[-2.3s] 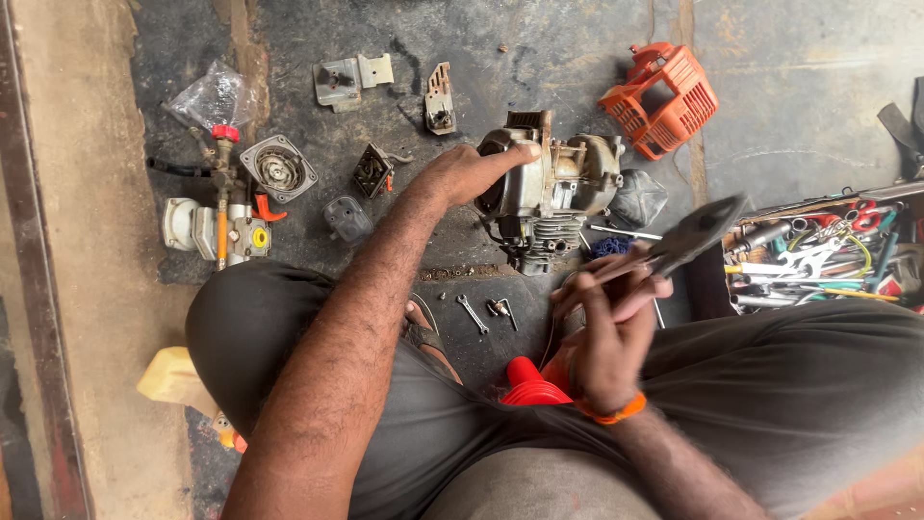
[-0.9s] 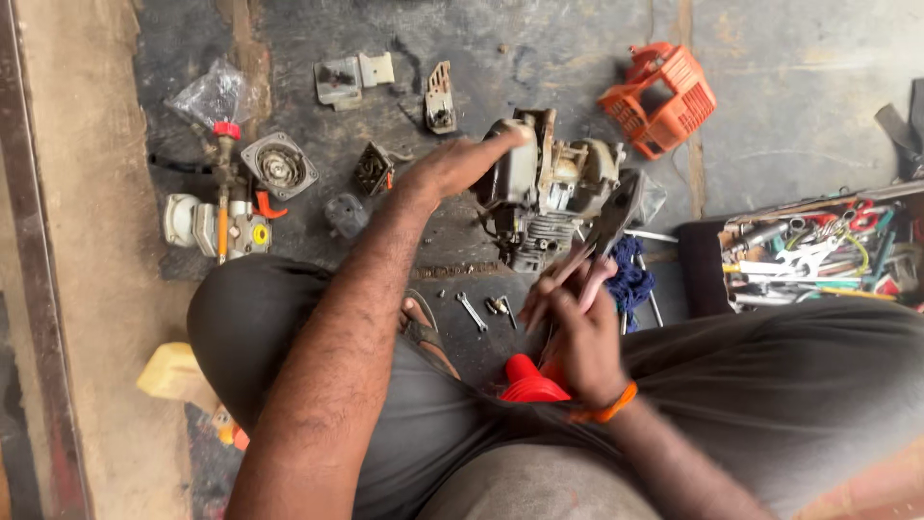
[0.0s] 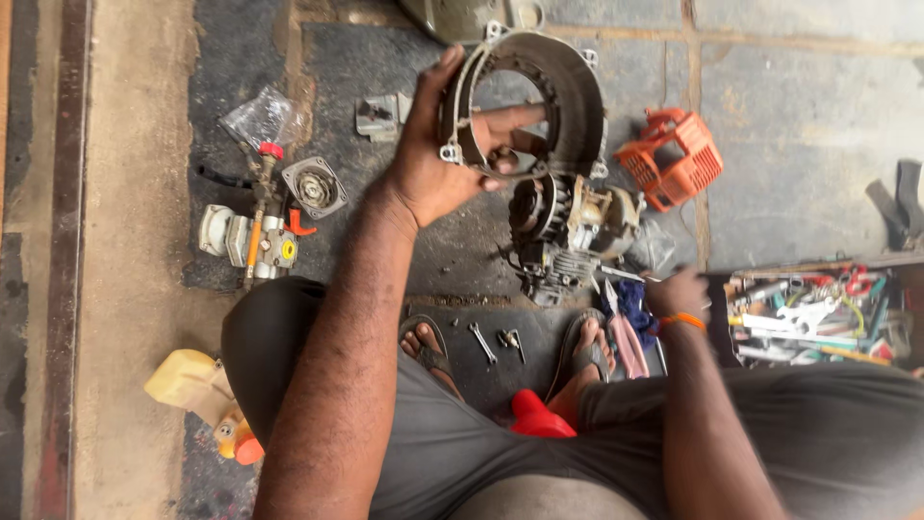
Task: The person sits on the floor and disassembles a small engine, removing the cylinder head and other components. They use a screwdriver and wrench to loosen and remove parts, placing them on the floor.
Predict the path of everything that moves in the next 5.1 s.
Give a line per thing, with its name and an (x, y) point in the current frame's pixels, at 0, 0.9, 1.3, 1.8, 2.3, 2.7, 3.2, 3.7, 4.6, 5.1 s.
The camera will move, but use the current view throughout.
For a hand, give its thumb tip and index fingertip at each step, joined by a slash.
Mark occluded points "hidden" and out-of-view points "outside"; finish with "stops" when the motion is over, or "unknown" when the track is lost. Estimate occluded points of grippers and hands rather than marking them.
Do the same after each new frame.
round metal flywheel housing: (524, 105) (560, 147) (566, 146) (495, 114) (460, 212) (446, 234) stops
left hand: (442, 53)/(511, 52) (470, 103)/(571, 147) (470, 84)/(592, 134) (443, 94)/(468, 92) (453, 189)/(453, 206) (437, 216)/(422, 244) (410, 267)/(399, 273) (396, 259)/(395, 266) (522, 157)/(511, 187) (544, 226)/(527, 198)
right hand: (633, 267)/(683, 261) outside/(500, 516) (527, 490)/(453, 473) (643, 148)/(639, 142) (660, 185)/(672, 176) (679, 203)/(697, 190) (664, 200)/(683, 188) (660, 204)/(685, 192) (598, 215)/(639, 195) (605, 214)/(636, 210)

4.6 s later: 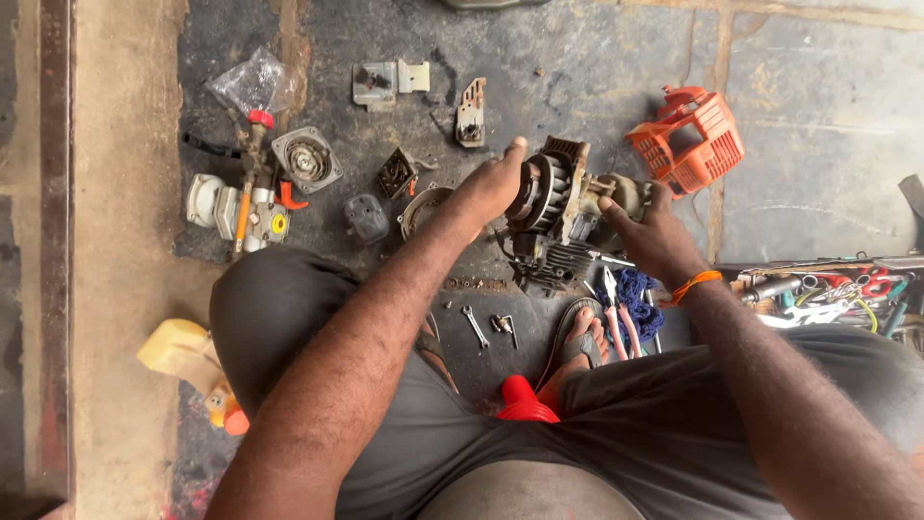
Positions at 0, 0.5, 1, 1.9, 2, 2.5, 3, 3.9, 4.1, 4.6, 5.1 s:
small engine block with flywheel: (570, 209) (573, 213) (579, 182) (577, 194) (574, 196) (570, 200) (591, 188) (592, 204) (596, 196) (589, 182) (592, 171)
left hand: (524, 135)/(514, 167) (543, 212)/(529, 180) (581, 196)/(543, 134) (569, 249)/(573, 164) (568, 250)/(572, 163) (563, 268)/(521, 133) (575, 245)/(551, 142) (539, 269)/(546, 152) (545, 235)/(555, 157) (539, 207)/(552, 148) (573, 184)/(554, 112)
right hand: (602, 202)/(649, 181) (610, 201)/(644, 198) (616, 197)/(607, 198) (647, 177)/(639, 184) (624, 191)/(626, 185) (640, 187)/(620, 189) (659, 168)/(638, 174) (654, 184)/(633, 187) (659, 180)/(638, 181) (656, 165)/(634, 173) (665, 160)/(645, 161)

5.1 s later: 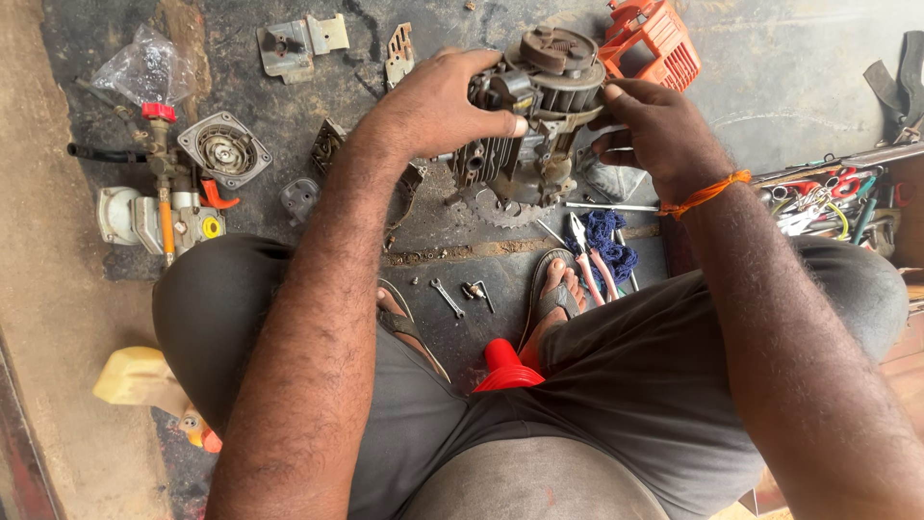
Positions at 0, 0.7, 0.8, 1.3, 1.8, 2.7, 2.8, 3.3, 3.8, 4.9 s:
small engine block with flywheel: (531, 116) (521, 152) (520, 151) (538, 134) (544, 121) (530, 115) (528, 118) (528, 125) (529, 113) (519, 108)
left hand: (518, 132)/(486, 52) (470, 225)/(466, 144) (471, 226)/(467, 155) (506, 189)/(488, 91) (529, 147)/(502, 69) (495, 126)/(476, 64) (492, 131)/(470, 67) (483, 144)/(468, 88) (494, 124)/(476, 75) (488, 114)/(461, 55)
right hand: (613, 89)/(594, 92) (578, 154)/(565, 145) (581, 146)/(566, 147) (604, 109)/(586, 113) (615, 105)/(600, 102) (596, 106)/(602, 87) (590, 116)/(601, 94) (581, 128)/(593, 101) (620, 97)/(625, 79) (556, 137)/(565, 132)

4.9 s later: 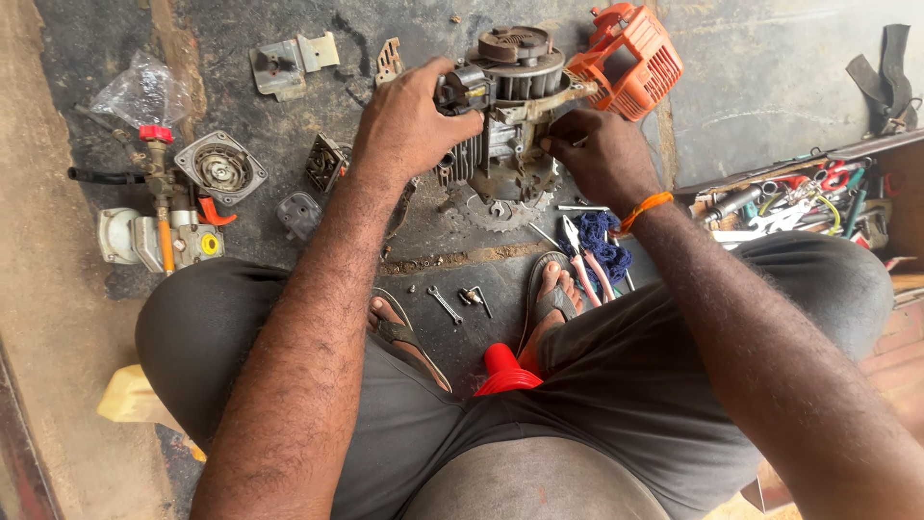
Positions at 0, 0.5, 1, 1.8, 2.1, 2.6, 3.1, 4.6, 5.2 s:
small engine block with flywheel: (505, 116) (512, 120) (529, 157) (491, 147) (495, 148) (533, 165) (537, 165) (523, 144) (523, 144)
left hand: (475, 123)/(447, 67) (482, 151)/(450, 85) (488, 214)/(480, 127) (470, 233)/(416, 124) (489, 212)/(429, 138) (526, 212)/(483, 186) (528, 207)/(475, 180) (532, 168)/(484, 116) (528, 167)/(485, 101)
right hand: (543, 143)/(552, 137) (572, 147)/(587, 149) (594, 100)/(584, 148) (569, 121)/(574, 133) (553, 128)/(547, 127) (597, 142)/(585, 134) (604, 142)/(596, 123) (590, 139)/(588, 126) (593, 138)/(592, 131)

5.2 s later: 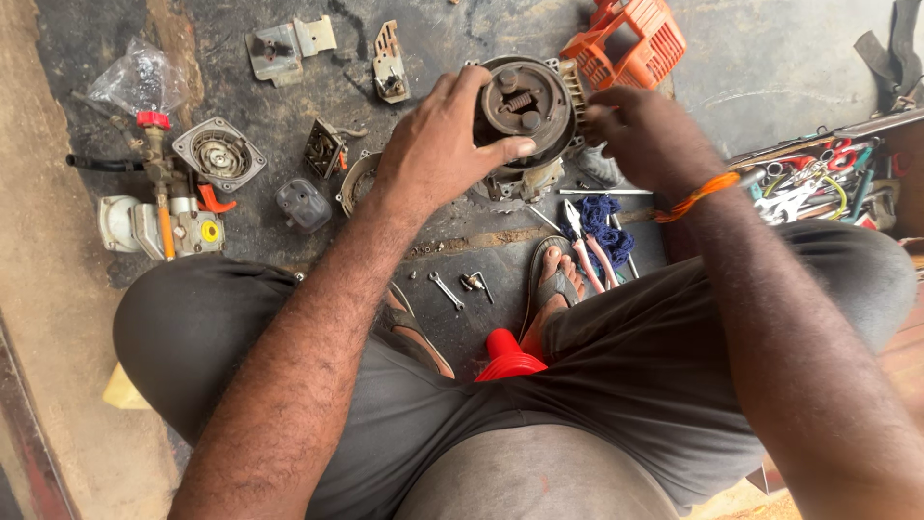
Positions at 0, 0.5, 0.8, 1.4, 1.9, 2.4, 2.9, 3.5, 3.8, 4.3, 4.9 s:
small engine block with flywheel: (523, 124) (526, 125) (483, 136) (495, 143) (483, 142) (522, 120) (532, 126) (525, 130) (526, 128) (525, 130) (509, 119)
left hand: (528, 147)/(484, 81) (524, 141)/(476, 43) (507, 143)/(431, 6) (520, 171)/(461, 53) (415, 113)/(421, 140) (451, 100)/(417, 136) (460, 119)/(437, 167) (462, 122)/(429, 162) (464, 117)/(434, 164) (489, 137)/(453, 177) (499, 99)/(434, 103)
right hand: (594, 117)/(593, 111) (707, 71)/(751, 15) (726, 55)/(743, 23) (539, 120)/(538, 119) (544, 114)/(534, 118) (589, 96)/(574, 98) (601, 100)/(592, 89) (521, 151)/(573, 81) (546, 171)/(540, 68) (546, 146)/(597, 76) (549, 141)/(582, 103)

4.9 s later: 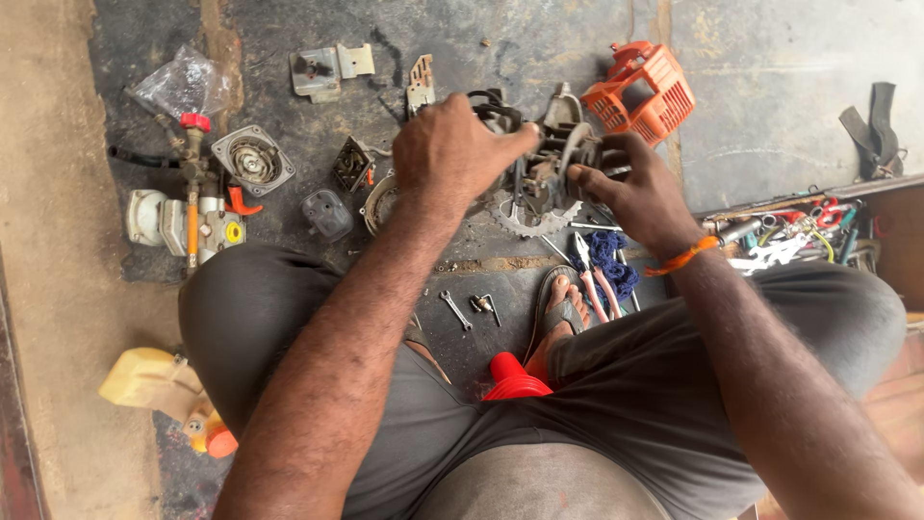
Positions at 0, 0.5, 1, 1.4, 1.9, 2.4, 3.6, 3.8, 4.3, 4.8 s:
small engine block with flywheel: (537, 152) (545, 160) (534, 166) (536, 169) (528, 166) stops
left hand: (532, 133)/(469, 131) (542, 127)/(468, 84) (526, 139)/(460, 103) (525, 141)/(458, 98) (510, 140)/(455, 115) (506, 143)/(444, 101) (506, 138)/(446, 100) (501, 141)/(443, 99) (503, 142)/(454, 111) (504, 135)/(444, 94)
right hand: (573, 175)/(603, 144) (574, 214)/(591, 147) (574, 180)/(592, 187) (557, 202)/(589, 176) (565, 179)/(586, 194) (551, 220)/(594, 156) (555, 200)/(593, 183) (550, 231)/(577, 152) (550, 232)/(573, 154) (549, 199)/(599, 182)

